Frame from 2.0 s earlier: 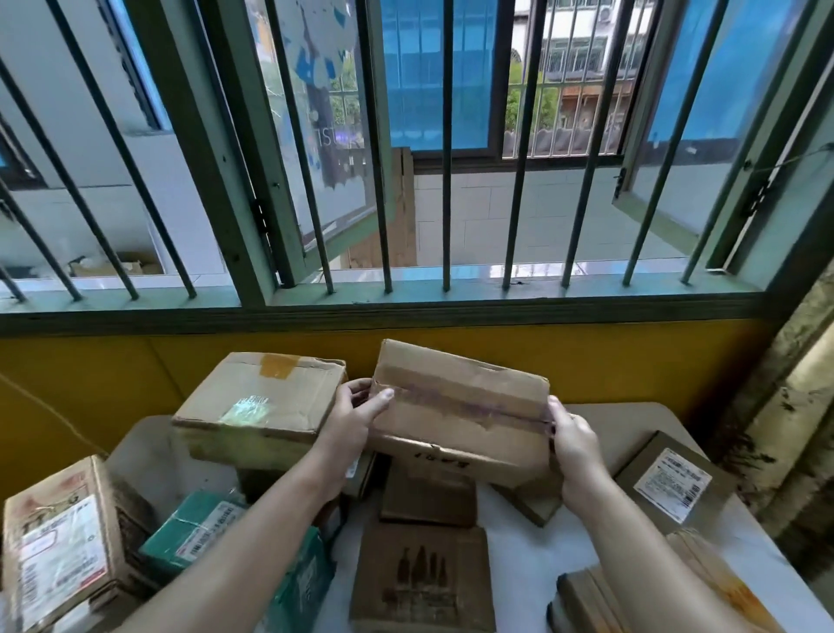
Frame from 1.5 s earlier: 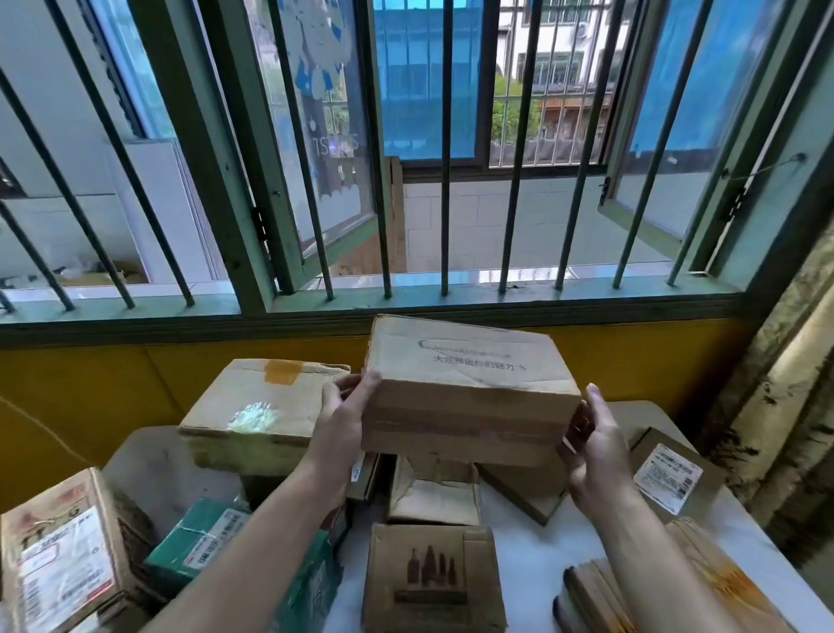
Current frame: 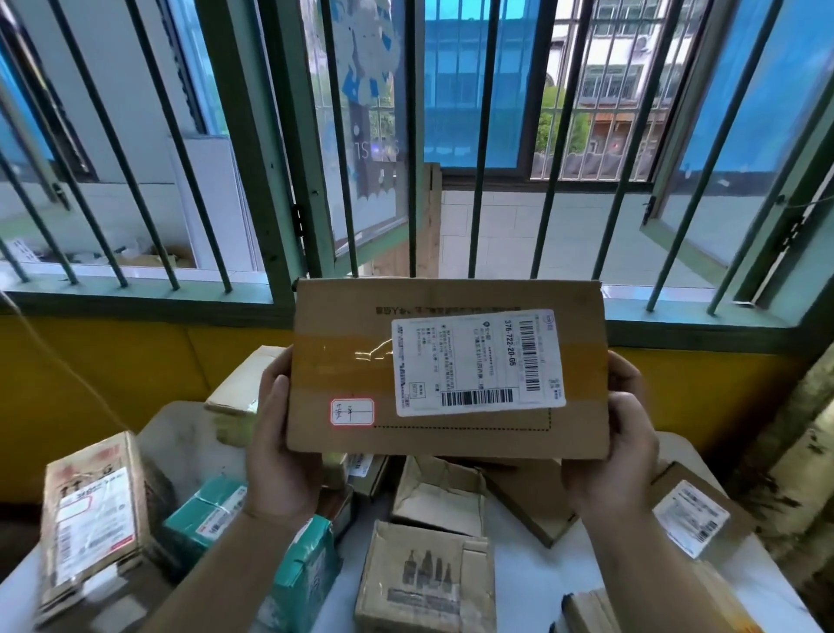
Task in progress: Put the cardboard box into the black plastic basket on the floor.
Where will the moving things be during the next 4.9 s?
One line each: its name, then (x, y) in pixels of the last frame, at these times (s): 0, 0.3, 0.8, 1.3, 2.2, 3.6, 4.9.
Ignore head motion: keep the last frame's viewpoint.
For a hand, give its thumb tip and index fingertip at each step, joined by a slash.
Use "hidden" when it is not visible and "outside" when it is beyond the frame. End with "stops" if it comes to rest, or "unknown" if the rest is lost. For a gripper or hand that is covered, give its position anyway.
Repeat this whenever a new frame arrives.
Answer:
flat cardboard box with brown tape and white label: (450, 368) (352, 395) outside outside outside outside outside
left hand: (286, 380)/(315, 352) (165, 438)/(218, 407) outside unknown
right hand: (593, 396)/(590, 352) (484, 396)/(472, 362) outside outside outside outside/(4, 629) outside

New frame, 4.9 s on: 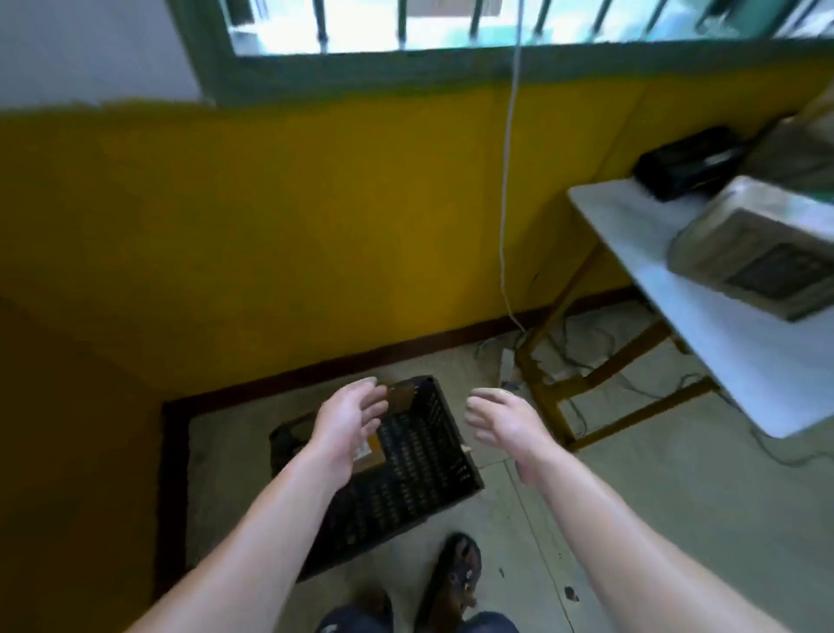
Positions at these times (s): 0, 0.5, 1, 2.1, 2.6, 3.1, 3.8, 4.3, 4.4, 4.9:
SukGarden printed cardboard box: (756, 248) (756, 248) (756, 248) (780, 277) outside outside outside (685, 391) (634, 411) (474, 401)
left hand: (369, 382)/(381, 380) (726, 342)/(730, 337) outside (767, 240)/(769, 241) outside outside outside (791, 481)/(704, 447) (718, 519)/(634, 479) (475, 437)/(436, 436)
right hand: (468, 398)/(465, 391) (812, 384)/(792, 375) outside outside outside outside outside outside/(761, 306) (783, 356)/(710, 329) (556, 360)/(538, 335)

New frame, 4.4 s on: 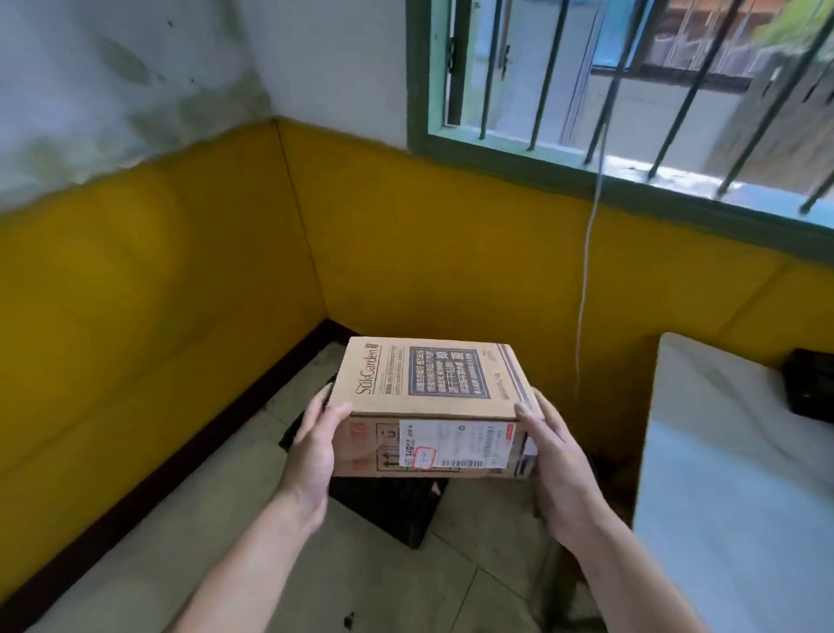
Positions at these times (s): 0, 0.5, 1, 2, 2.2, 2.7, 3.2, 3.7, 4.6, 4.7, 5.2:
SukGarden printed cardboard box: (434, 406) (401, 374) (386, 376) (408, 458) (415, 464) (415, 476) (412, 483) (412, 483) hidden hidden hidden
left hand: (347, 401)/(352, 376) (349, 347)/(349, 351) (384, 356)/(375, 386) (386, 441)/(393, 433) (389, 453)/(398, 446) (391, 472)/(399, 464) (399, 441)/(404, 438) (434, 353)/(442, 358) outside outside outside
right hand: (516, 409)/(515, 382) (452, 374)/(466, 362) (409, 380)/(430, 371) (408, 470)/(418, 463) (411, 476)/(423, 474) (405, 478)/(411, 475) (411, 453)/(406, 449) (444, 396)/(458, 399) outside outside outside

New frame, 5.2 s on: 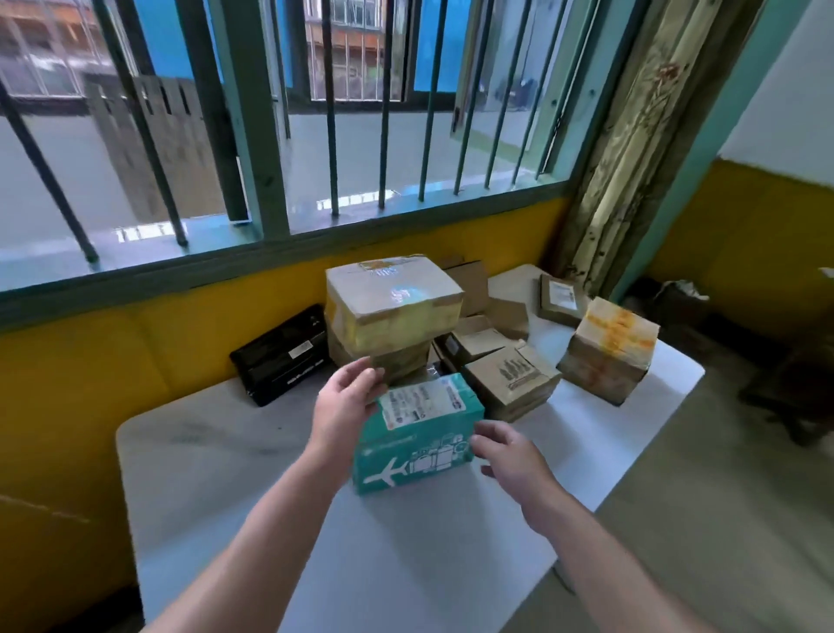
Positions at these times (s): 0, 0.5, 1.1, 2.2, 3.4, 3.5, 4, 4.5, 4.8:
small cardboard box with yellowish tape: (392, 303) (402, 297) (425, 304) (449, 307) outside outside hidden hidden outside
left hand: (373, 373)/(374, 362) (365, 304)/(347, 307) (394, 347)/(378, 313) (389, 338)/(393, 308) outside outside unknown
right hand: (471, 433)/(467, 423) (474, 301)/(469, 300) (481, 284)/(455, 293) (503, 278)/(488, 275) (286, 511)/(243, 509) outside outside outside outside

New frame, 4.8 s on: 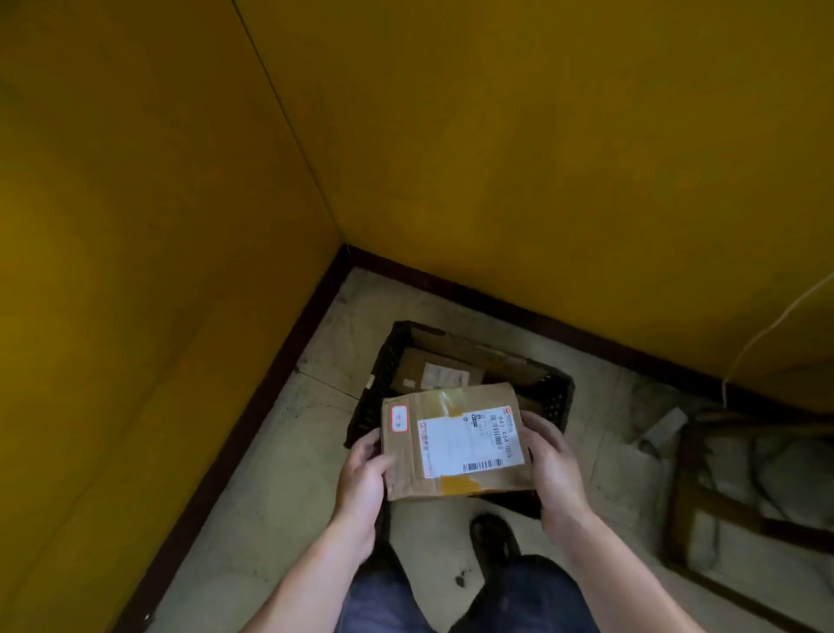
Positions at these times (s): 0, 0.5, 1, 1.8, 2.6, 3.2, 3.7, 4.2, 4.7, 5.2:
small cardboard box with yellowish tape: (456, 441) (420, 422) (419, 427) (428, 422) hidden hidden hidden hidden hidden hidden
left hand: (393, 458)/(388, 431) (393, 410)/(401, 405) (398, 419)/(403, 416) (424, 407)/(429, 406) outside unknown
right hand: (517, 427)/(515, 411) (455, 425)/(452, 418) (443, 434)/(445, 429) (477, 428)/(469, 430) outside unknown

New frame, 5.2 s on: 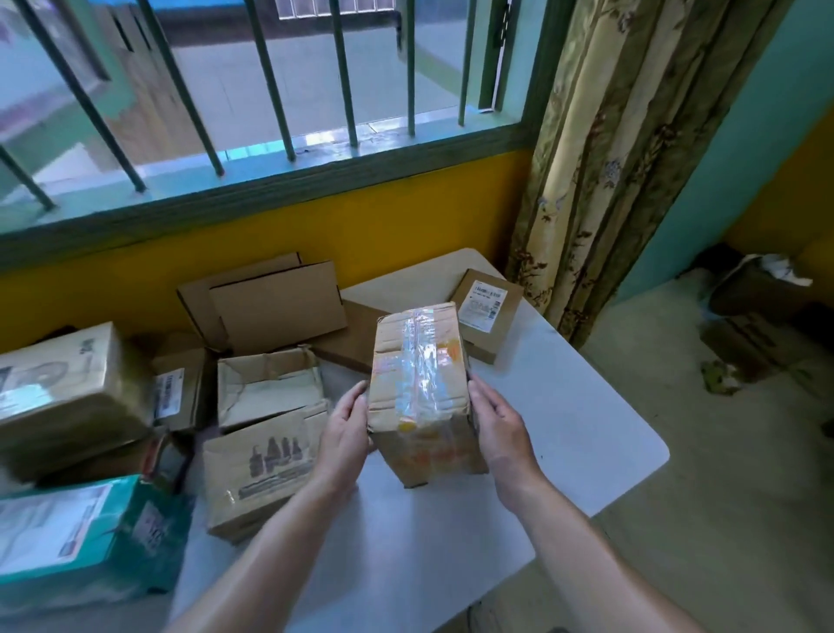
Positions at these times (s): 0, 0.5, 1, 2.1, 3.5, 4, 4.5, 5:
cardboard box with crossed orange printed tape: (420, 392) (396, 361) (390, 370) (256, 548) hidden hidden outside outside
left hand: (364, 394)/(375, 380) (343, 373)/(377, 384) (307, 408)/(346, 417) outside/(144, 585) unknown
right hand: (470, 381)/(456, 369) (407, 372)/(408, 333) (426, 351)/(412, 337) (309, 533)/(275, 497) unknown

